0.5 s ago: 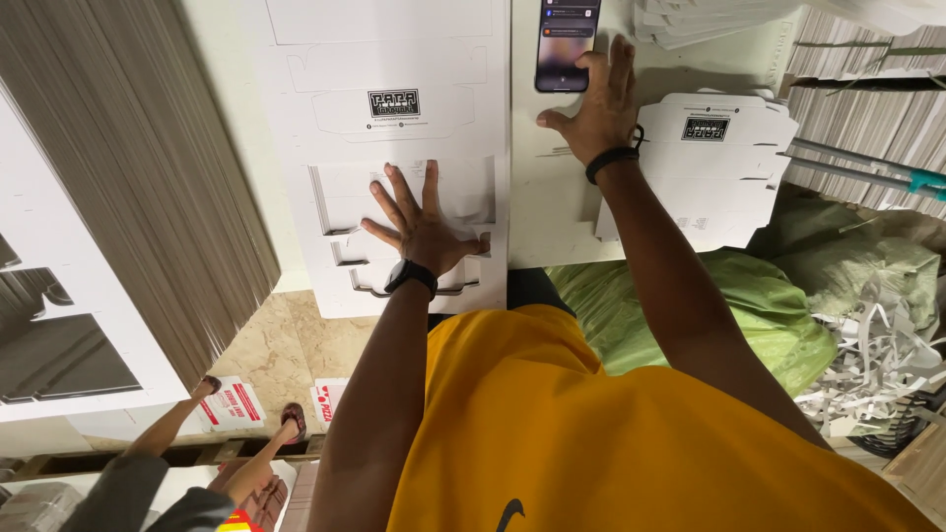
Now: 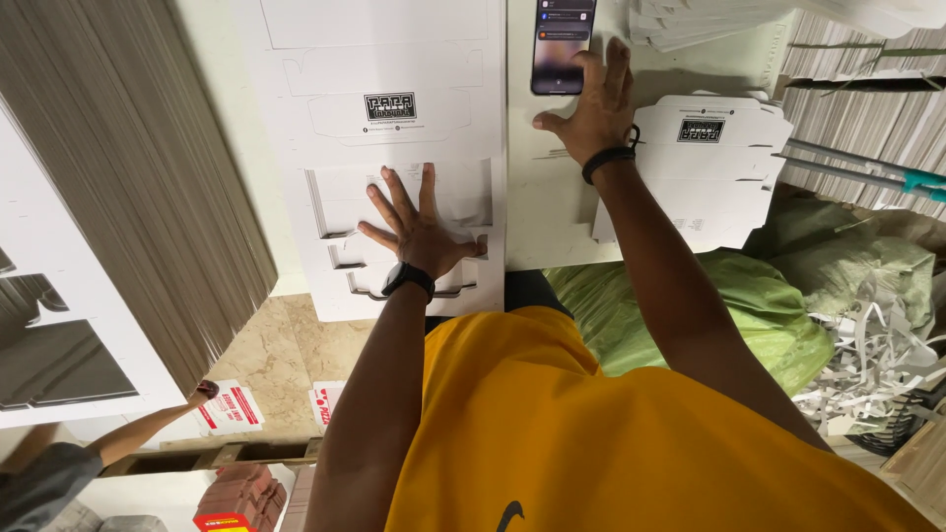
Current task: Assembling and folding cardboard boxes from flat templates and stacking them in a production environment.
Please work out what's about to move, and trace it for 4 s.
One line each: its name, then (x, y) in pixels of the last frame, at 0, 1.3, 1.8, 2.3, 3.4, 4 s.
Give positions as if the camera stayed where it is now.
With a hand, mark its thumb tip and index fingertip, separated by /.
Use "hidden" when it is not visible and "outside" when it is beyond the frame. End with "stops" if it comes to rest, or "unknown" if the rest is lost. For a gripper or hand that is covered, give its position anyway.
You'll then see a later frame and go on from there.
stack of white die-cut cardboard sheets: (396, 166) (401, 174) (399, 181) (397, 180) (392, 178) (383, 181)
right hand: (535, 123)/(577, 62) (468, 260)/(466, 273) (466, 258)/(472, 278) (481, 236)/(501, 256) (476, 239)/(508, 252) (466, 237)/(498, 250)

